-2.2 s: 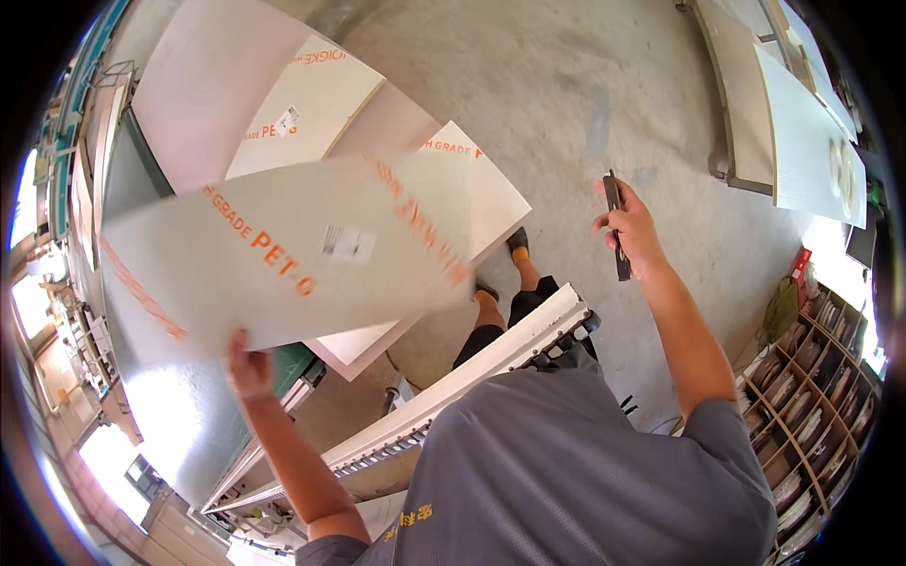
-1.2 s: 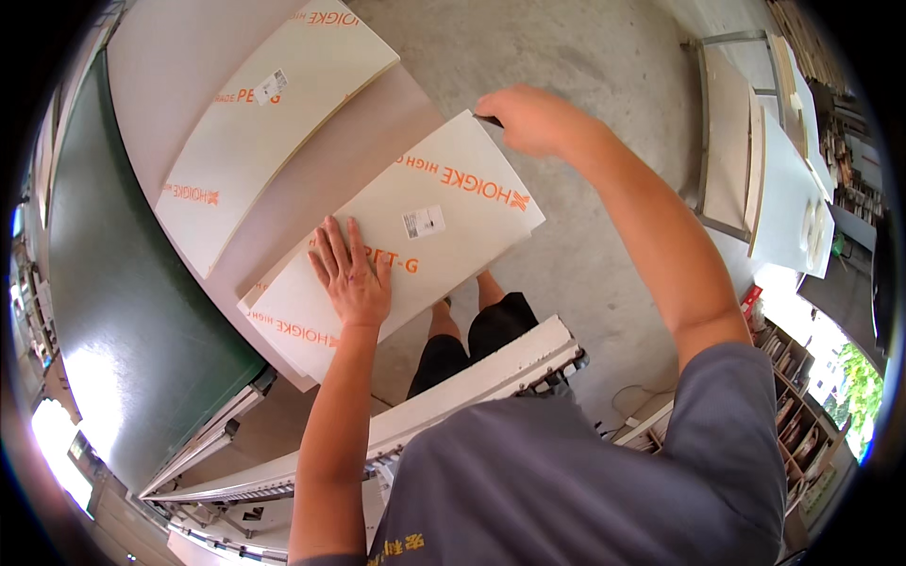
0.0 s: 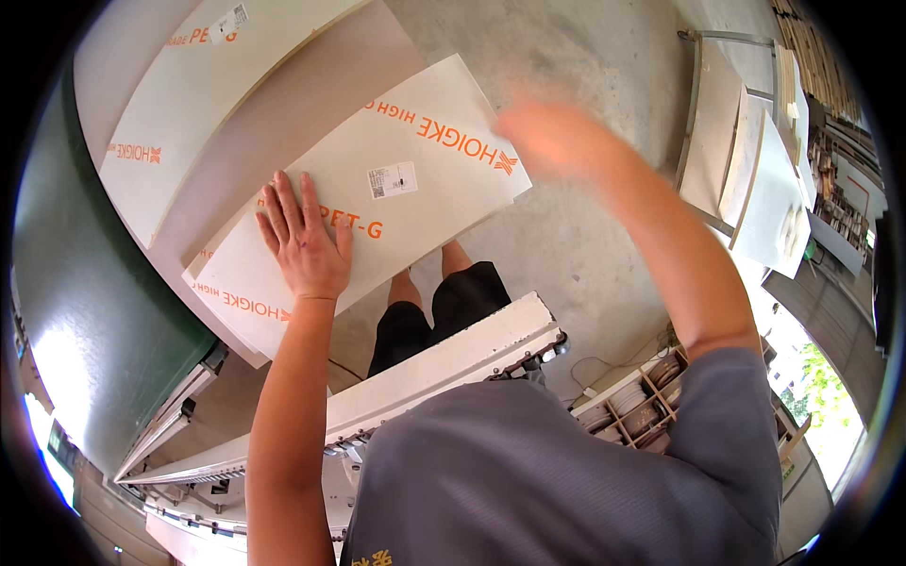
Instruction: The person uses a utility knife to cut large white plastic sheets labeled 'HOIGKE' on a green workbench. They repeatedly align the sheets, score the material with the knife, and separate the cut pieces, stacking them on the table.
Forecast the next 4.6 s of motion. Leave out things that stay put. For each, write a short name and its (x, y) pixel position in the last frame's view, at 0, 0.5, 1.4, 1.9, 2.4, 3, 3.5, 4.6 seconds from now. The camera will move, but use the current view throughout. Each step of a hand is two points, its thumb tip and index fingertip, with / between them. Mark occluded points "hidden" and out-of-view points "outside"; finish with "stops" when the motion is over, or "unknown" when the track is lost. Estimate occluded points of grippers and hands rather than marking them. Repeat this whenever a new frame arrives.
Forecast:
utility knife: hidden (546, 122) (560, 189) (513, 61) (502, 65) (521, 70) (492, 79) (591, 258)
left hand: (343, 214)/(306, 172) (255, 272)/(215, 271) (297, 331)/(265, 322) (357, 235)/(323, 193) (352, 241)/(318, 198) stops
right hand: (527, 149)/(514, 147) (545, 135)/(535, 97) (555, 191)/(540, 138) (524, 68)/(491, 52) (522, 77)/(483, 71) (542, 80)/(505, 64) (519, 91)/(489, 81) (576, 233)/(551, 218)

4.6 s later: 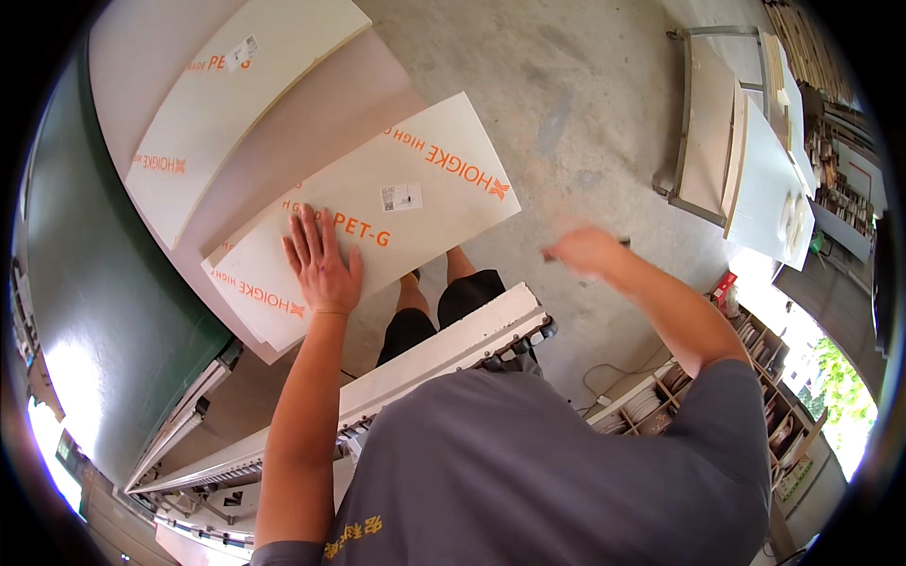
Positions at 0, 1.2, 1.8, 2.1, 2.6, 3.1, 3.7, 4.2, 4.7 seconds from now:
utility knife: (578, 250) (517, 181) (514, 209) (550, 229) (563, 210) (530, 128) (494, 107) (580, 187) (541, 155)
white HOIGKE PET-G panel: (362, 224) (354, 213) (342, 202) (308, 177) (288, 221) (359, 217) (365, 222) stops
left hand: (351, 249)/(321, 210) (369, 163)/(345, 145) (357, 145)/(333, 144) (262, 113)/(252, 123) (211, 307)/(208, 284) (335, 299)/(342, 297) (384, 218)/(364, 176) (380, 215)/(360, 175) (376, 218)/(356, 177)
right hand: (560, 227)/(537, 216) (517, 183)/(504, 149) (507, 200)/(498, 171) (545, 215)/(538, 187) (561, 191)/(555, 162) (534, 134)/(512, 110) (507, 113)/(478, 104) (560, 188)/(538, 177) (512, 167)/(504, 163)

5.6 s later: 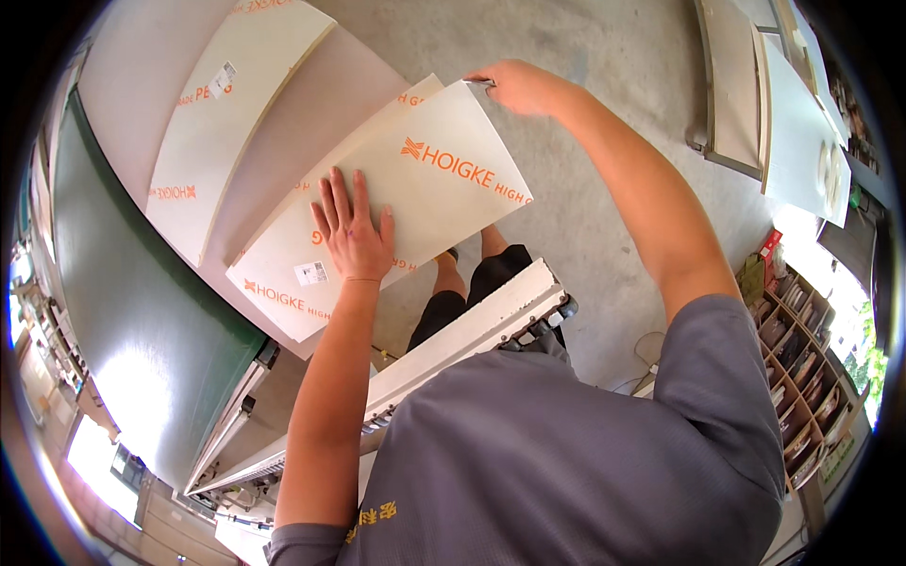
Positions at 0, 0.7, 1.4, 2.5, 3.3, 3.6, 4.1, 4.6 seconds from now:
utility knife: (488, 83) (550, 185) (425, 22) (469, 77) (467, 80) (531, 139) (487, 89) (555, 196)
white HOIGKE PET-G panel: (379, 209) (364, 214) (221, 151) (207, 133) stops
left hand: (384, 209)/(357, 173) (298, 284)/(256, 289) (185, 266)/(201, 261) (393, 204)/(370, 164) unknown
right hand: (494, 89)/(465, 79) (524, 168)/(528, 172) (384, 10)/(398, 25) (478, 81)/(452, 76) (487, 86)/(469, 80) (502, 141)/(494, 132) (499, 99)/(469, 85) (555, 202)/(522, 190)

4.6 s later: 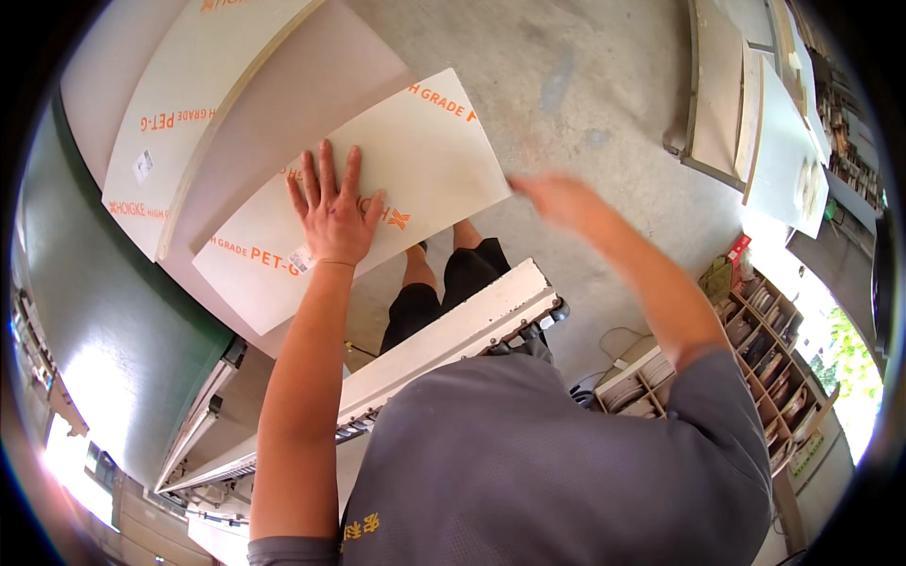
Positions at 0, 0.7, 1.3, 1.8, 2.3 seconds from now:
utility knife: (545, 195) (474, 76) (566, 250) (556, 151) (620, 161)
white HOIGKE PET-G panel: (354, 197) (354, 197) (354, 197) (343, 181) (252, 218)
left hand: (379, 191)/(357, 147) (379, 192)/(358, 148) (381, 190)/(358, 146) (321, 115)/(304, 99) (146, 339)/(147, 306)
right hand: (545, 201)/(512, 187) (495, 83)/(471, 79) (564, 245)/(546, 215) (527, 145)/(529, 111) (603, 140)/(612, 104)

